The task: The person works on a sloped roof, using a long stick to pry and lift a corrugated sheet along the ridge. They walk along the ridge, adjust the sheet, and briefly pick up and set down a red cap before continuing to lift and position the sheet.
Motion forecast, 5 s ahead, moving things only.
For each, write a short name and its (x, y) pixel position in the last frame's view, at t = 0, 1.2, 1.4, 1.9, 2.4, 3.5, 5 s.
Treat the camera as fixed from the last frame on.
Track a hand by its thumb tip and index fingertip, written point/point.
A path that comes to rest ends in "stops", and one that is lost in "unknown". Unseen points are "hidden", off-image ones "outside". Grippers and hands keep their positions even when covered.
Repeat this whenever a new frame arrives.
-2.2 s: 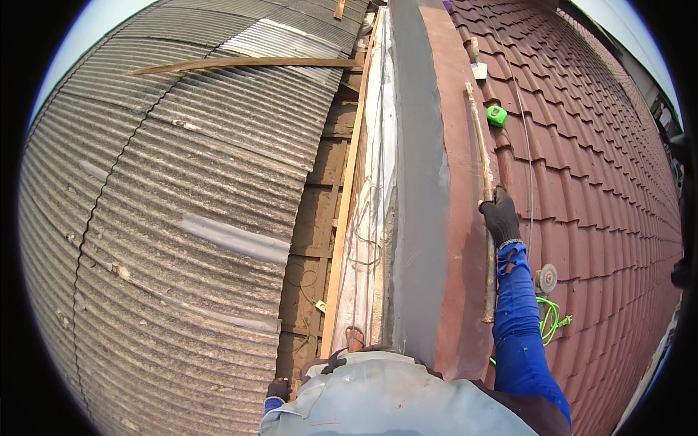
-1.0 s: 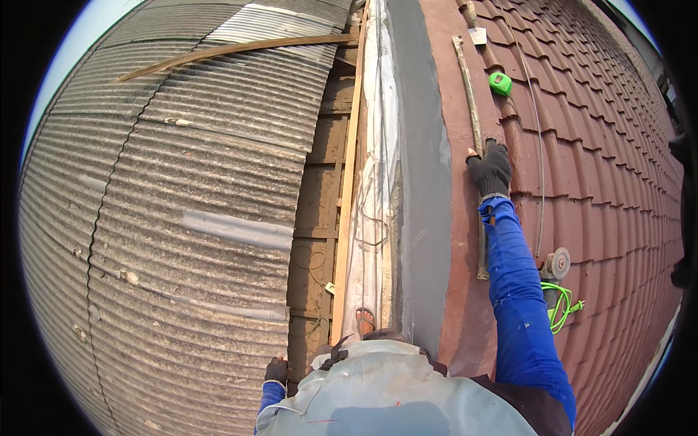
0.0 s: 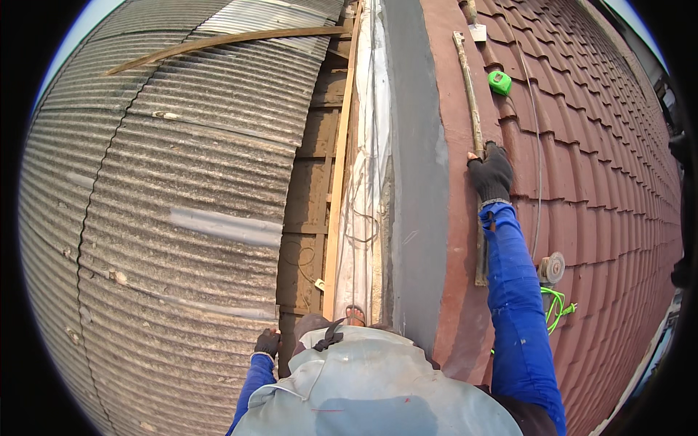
left hand: (277, 332)/(275, 330) (290, 329)/(286, 327) (285, 314)/(282, 313) (266, 284)/(265, 286) (261, 233)/(260, 233) (255, 229)/(254, 232) (259, 242)/(258, 246)
right hand: (473, 154)/(486, 150) (478, 153)/(491, 155) (481, 153)/(494, 153) (487, 168)/(499, 167) (491, 177)/(505, 174) (487, 182)/(501, 176) (487, 179)/(500, 180)

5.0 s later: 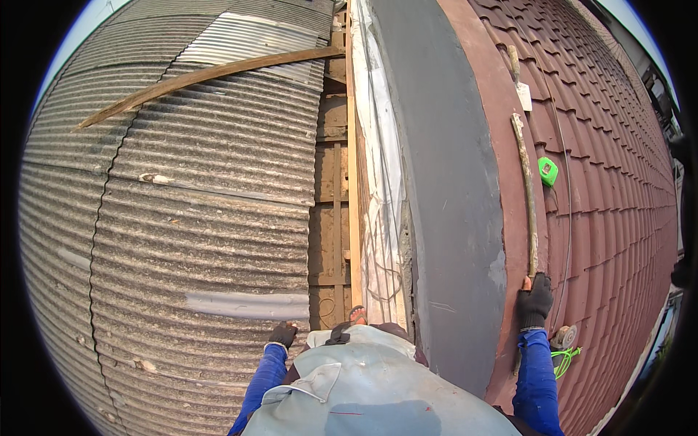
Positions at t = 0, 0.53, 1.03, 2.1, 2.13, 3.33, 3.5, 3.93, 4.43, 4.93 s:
left hand: (295, 327)/(293, 329) (305, 318)/(300, 315) (314, 316)/(309, 315) (304, 315)/(301, 314) (303, 315)/(301, 314) (305, 313)/(302, 313) stops

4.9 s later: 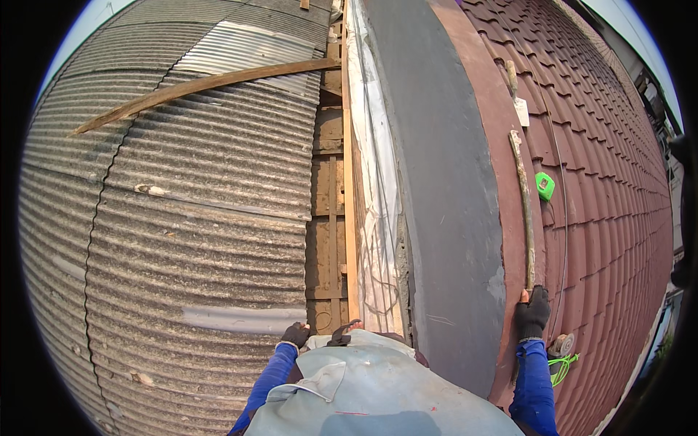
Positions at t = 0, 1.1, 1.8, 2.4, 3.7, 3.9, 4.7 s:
left hand: (308, 327)/(303, 327) (307, 326)/(302, 326) (309, 327)/(303, 326) (307, 325)/(302, 326) (293, 335)/(291, 336) (294, 343)/(290, 342) (288, 317)/(285, 318)
right hand: (526, 291)/(534, 291) (526, 291)/(534, 292) (526, 291)/(534, 291) (526, 292)/(535, 289) (511, 245)/(532, 237) (512, 247)/(532, 239) (512, 251)/(532, 243)

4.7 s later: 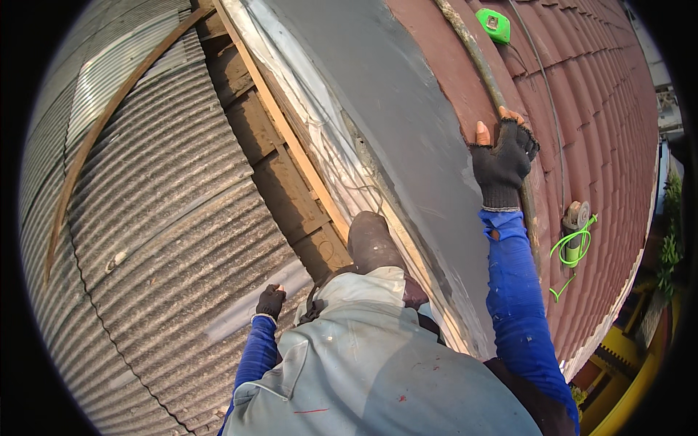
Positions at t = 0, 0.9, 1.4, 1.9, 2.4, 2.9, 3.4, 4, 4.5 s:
thin gray looped strap: (362, 194) (362, 194) (362, 194) (362, 194) (362, 194) (362, 194) (362, 194) (361, 191) (391, 276)
left hand: (281, 287)/(280, 287) (369, 29)/outside (468, 67)/(485, 49) (475, 61)/(483, 47) (473, 40)/(485, 33) (474, 36)/(483, 22) (484, 85)/(501, 62) (486, 58)/(506, 34) (463, 37)/(478, 17)
right hand: (481, 126)/(505, 108) (485, 143)/(511, 132) (511, 161)/(536, 176) (313, 171)/(329, 180) (387, 235)/(397, 238) (337, 220)/(340, 224) (362, 213)/(360, 217) (370, 198)/(364, 194) (398, 299)/(396, 302)

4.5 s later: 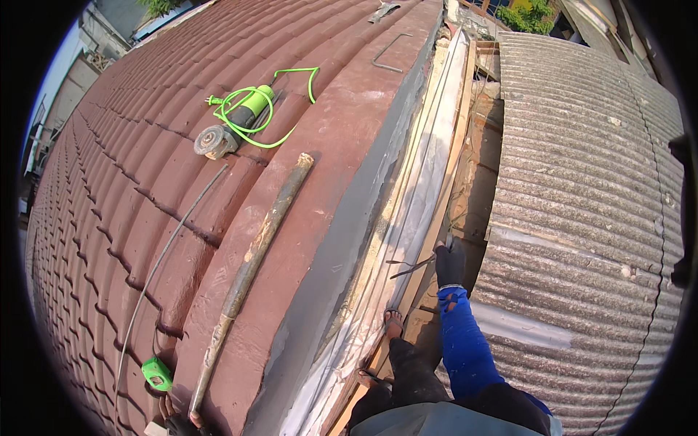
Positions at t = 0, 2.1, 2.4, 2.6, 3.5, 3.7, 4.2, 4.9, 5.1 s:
thin gray looped strap: (420, 265) (161, 258) stops
right hand: (437, 246)/(441, 242) (186, 384)/(180, 370) (184, 386)/(176, 370) (182, 384)/(176, 368) (394, 301)/(397, 301) (374, 297)/(377, 287) (436, 382)/(436, 380) (464, 338)/(465, 338) (485, 333)/(484, 330)

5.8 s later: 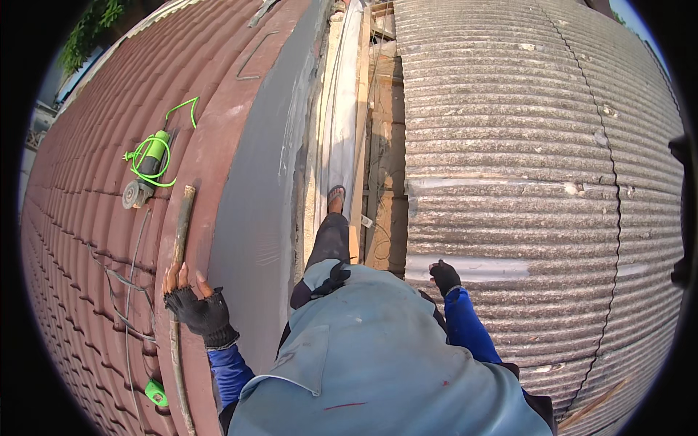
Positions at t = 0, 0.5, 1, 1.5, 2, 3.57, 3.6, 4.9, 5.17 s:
left hand: (196, 278)/(183, 265) (257, 48)/(250, 37) (265, 61)/(250, 61) (267, 63)/(254, 62) (271, 63)/(253, 63) outside outside outside outside
right hand: (431, 266)/(430, 269) (419, 172)/(418, 178) (406, 168)/(408, 171) (420, 63)/(423, 69) (384, 25)/(389, 30) (392, 3)/(395, 6) (391, 3)/(394, 7) outside outside

